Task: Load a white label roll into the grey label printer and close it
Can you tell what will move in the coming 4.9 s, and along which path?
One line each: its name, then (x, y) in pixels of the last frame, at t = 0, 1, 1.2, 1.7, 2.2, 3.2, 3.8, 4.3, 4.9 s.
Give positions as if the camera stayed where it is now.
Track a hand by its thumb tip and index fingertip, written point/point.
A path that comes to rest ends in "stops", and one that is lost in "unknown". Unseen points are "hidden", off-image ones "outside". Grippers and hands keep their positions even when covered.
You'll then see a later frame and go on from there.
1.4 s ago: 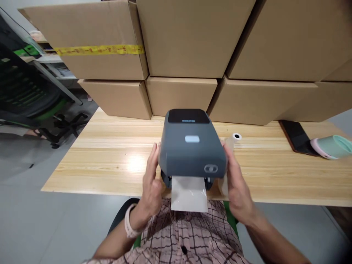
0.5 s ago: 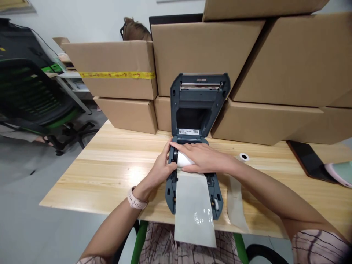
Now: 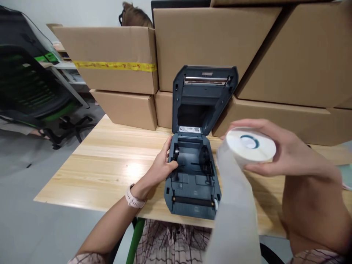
grey label printer: (194, 143) (193, 145) (193, 144) (194, 141) (194, 142) (193, 142) (194, 142) (197, 174) (197, 174)
large white label roll: (249, 149) (223, 145) stops
small white label roll: (251, 160) (262, 159) (232, 165) (187, 158) (191, 158) stops
left hand: (178, 164)/(174, 135) (178, 163)/(175, 134) (179, 163)/(174, 134) (179, 166)/(173, 135) (180, 165)/(174, 135) (182, 160)/(171, 133) (189, 243)/(202, 234) (155, 212)/(157, 198) (169, 204)/(161, 191)
right hand: (238, 163)/(229, 126) (261, 164)/(247, 158) (226, 180)/(208, 163) (185, 163)/(184, 154) (217, 253)/(192, 189) (201, 222)/(189, 211) (253, 50)/(214, 60) (219, 213)/(199, 192) (218, 212)/(200, 189)

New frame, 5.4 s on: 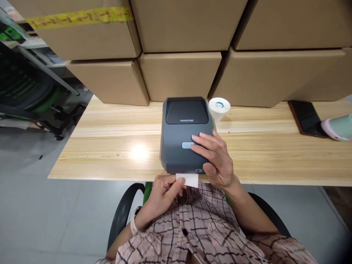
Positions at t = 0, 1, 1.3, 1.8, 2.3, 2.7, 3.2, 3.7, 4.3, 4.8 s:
grey label printer: (186, 135) (189, 117) (187, 108) (187, 107) (185, 106) (185, 107) (184, 108) (186, 108) (185, 104) (184, 104)
large white label roll: (218, 110) (218, 110) (218, 110) (218, 110) (218, 110) (218, 110) (218, 110) (216, 109) (183, 122) (182, 125)
small white label roll: (184, 127) (184, 127) (184, 127) (184, 127) (181, 128) (195, 125) (238, 127) stops
left hand: (185, 178)/(181, 196) (154, 134)/(143, 100) (178, 126)/(162, 101) (177, 129)/(165, 106) (171, 132)/(157, 102) (170, 133)/(160, 103) (171, 131)/(161, 102) (170, 132)/(161, 103) (169, 133)/(164, 102) (169, 133)/(165, 104)
right hand: (207, 167)/(189, 147) (220, 150)/(249, 76) (220, 42)/outside (208, 81)/(204, 62) (184, 128)/(175, 127) (199, 131)/(180, 120) (236, 132)/(227, 120) (217, 119)/(208, 107) (185, 133)/(180, 120) (180, 139)/(172, 122)

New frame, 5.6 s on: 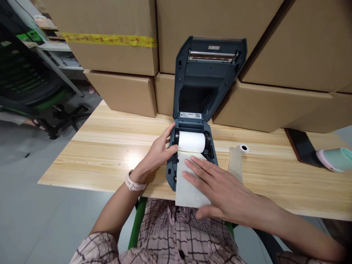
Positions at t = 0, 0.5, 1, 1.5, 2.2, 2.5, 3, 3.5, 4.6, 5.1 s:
grey label printer: (194, 125) (195, 126) (192, 123) (195, 154) (190, 148) (190, 148) (189, 150) (189, 151) (190, 153) (191, 154)
left hand: (180, 146)/(178, 121) (200, 178)/(211, 160) (211, 220)/(218, 193) (168, 204)/(175, 191) (187, 168)/(178, 139) (185, 171)/(173, 138) (186, 169)/(171, 138) (182, 169)/(170, 140) (174, 190)/(185, 196) (163, 175)/(164, 153)
right hand: (195, 220)/(182, 174) (208, 240)/(188, 200) (257, 28)/(231, 32) (222, 202)/(209, 177) (213, 171)/(219, 145) (211, 173)/(218, 147) (211, 175)/(220, 148) (199, 185)/(195, 166) (202, 182)/(198, 165) (226, 180)/(225, 148)

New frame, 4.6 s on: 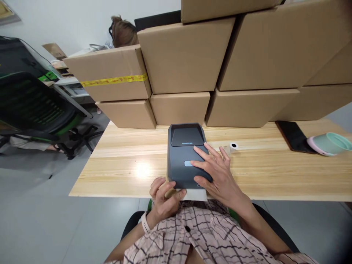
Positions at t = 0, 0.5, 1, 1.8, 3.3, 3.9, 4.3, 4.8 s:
grey label printer: (187, 156) (188, 156) (189, 156) (186, 132) (186, 130) (187, 134) stops
large white label roll: (186, 146) (186, 146) (186, 146) (186, 146) (186, 149) (213, 127) (212, 130) (212, 130)
small white label roll: (233, 147) (233, 147) (233, 147) (233, 147) (233, 147) (233, 147) (234, 152) (222, 153)
left hand: (176, 189)/(184, 192) (165, 177)/(165, 159) unknown
right hand: (193, 177)/(190, 165) (213, 174)/(212, 148) (219, 176)/(210, 150) (192, 88)/(211, 59) (192, 158)/(172, 133) (211, 134)/(208, 112) (234, 148)/(225, 131) (227, 159)/(216, 147)

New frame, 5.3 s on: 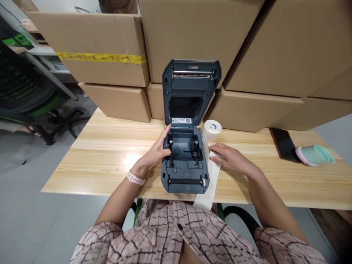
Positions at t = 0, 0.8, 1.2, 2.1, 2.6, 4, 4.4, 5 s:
small white label roll: (215, 156) (185, 155) (186, 155) (180, 152) (183, 149) stops
left hand: (171, 154)/(172, 124) (169, 154)/(172, 124) (170, 153)/(172, 124) (172, 153)/(173, 125) (173, 152)/(174, 126) (166, 171)/(174, 153) (180, 144)/(187, 141) (177, 144)/(191, 145)
right hand: (211, 157)/(205, 152) (188, 158)/(185, 153) (192, 166)/(192, 167) (182, 154)/(180, 153) (195, 177)/(179, 173) (226, 105)/(225, 93) (192, 212)/(180, 179) (188, 190)/(179, 180)

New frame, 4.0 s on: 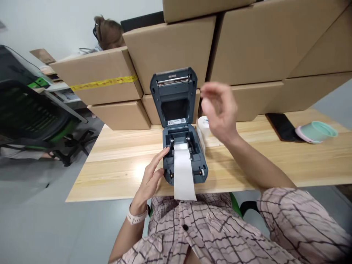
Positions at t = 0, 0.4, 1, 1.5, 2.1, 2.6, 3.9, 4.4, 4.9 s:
grey label printer: (180, 132) (177, 129) (177, 129) (177, 129) (177, 129) (177, 129) (179, 128) (182, 151) (183, 152)
left hand: (165, 166)/(170, 150) (175, 141)/(181, 138) (174, 142)/(186, 141) (171, 145)/(189, 145) (170, 143)/(189, 145) (170, 143)/(189, 145) (190, 194)/(201, 187) (166, 164)/(156, 145) (171, 169)/(159, 151)
right hand: (200, 101)/(198, 91) (195, 202)/(179, 172) (189, 182)/(178, 173) (192, 179)/(181, 175) (193, 178)/(185, 177) (192, 196)/(181, 174) (212, 57)/(191, 57) (199, 167)/(187, 164) (201, 168)/(185, 161)

